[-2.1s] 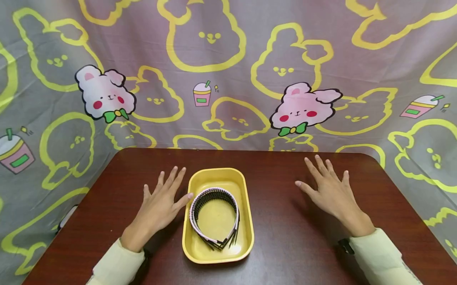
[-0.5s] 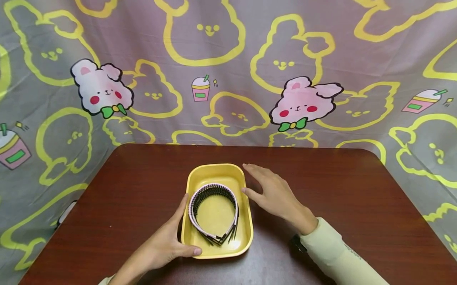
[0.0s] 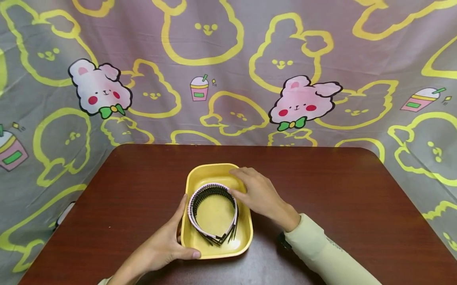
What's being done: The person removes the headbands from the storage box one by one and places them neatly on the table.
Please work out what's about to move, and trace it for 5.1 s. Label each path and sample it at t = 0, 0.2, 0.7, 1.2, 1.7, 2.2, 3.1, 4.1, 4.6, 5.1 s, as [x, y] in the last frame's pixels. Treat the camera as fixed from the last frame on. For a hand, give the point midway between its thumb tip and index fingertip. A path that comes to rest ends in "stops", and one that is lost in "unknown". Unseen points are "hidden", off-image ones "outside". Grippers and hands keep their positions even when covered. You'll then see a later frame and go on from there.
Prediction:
pink toothed headband: [214, 210] [214, 210] [214, 210] [214, 210] [214, 210] [214, 209] [214, 207] [225, 187] [234, 174] [244, 164]
right hand: [228, 182] [224, 183] [216, 186] [215, 187] [215, 186] [215, 186] [214, 184] [227, 165] [237, 153] [249, 146]

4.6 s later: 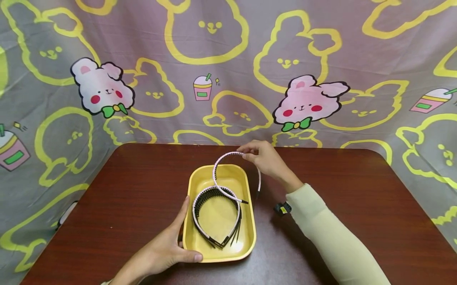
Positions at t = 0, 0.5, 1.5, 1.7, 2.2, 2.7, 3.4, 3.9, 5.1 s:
pink toothed headband: [237, 176] [248, 165] [259, 157] [261, 158] [264, 160] stops
right hand: [240, 154] [253, 146] [267, 142] [269, 143] [272, 147] [273, 148] [272, 148] [272, 148] [276, 148]

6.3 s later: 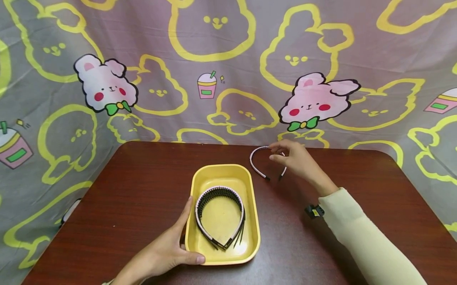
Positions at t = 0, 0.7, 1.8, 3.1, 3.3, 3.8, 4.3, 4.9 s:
right hand: [270, 153] [251, 167] [223, 184] [220, 188] [220, 189] [220, 188] [220, 185] [222, 181]

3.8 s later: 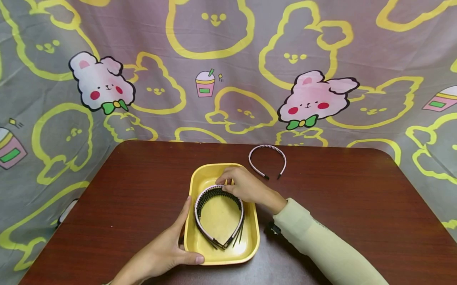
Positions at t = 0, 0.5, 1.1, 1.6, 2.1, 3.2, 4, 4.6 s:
pink toothed headband: [218, 214] [219, 211] [221, 208] [226, 200] [237, 195] [276, 190] [279, 201] [277, 202]
right hand: [219, 187] [219, 184] [221, 180] [226, 173] [239, 168] [278, 166] [278, 177] [276, 179]

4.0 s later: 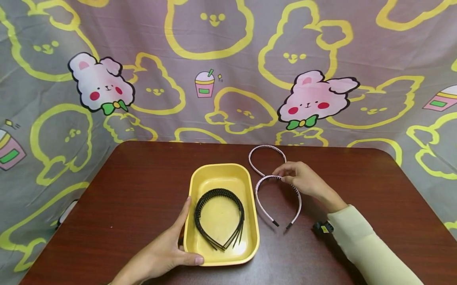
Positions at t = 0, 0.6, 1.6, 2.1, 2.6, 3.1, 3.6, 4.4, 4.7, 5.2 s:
right hand: [278, 178] [276, 179] [276, 180] [276, 181] [277, 181] [276, 179] [274, 177] [265, 176] [260, 176] [251, 179]

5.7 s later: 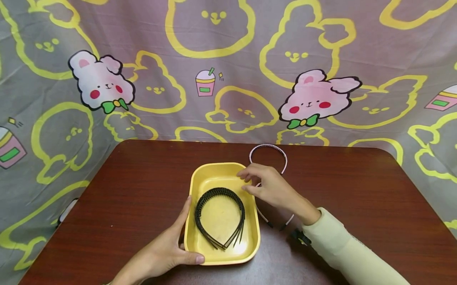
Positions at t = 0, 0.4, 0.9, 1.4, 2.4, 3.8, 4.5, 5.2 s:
black toothed headband: [220, 215] [220, 215] [220, 215] [220, 215] [220, 216] [222, 212] [228, 202] [245, 184]
right hand: [240, 183] [230, 186] [223, 190] [220, 189] [220, 191] [221, 187] [227, 175] [247, 160]

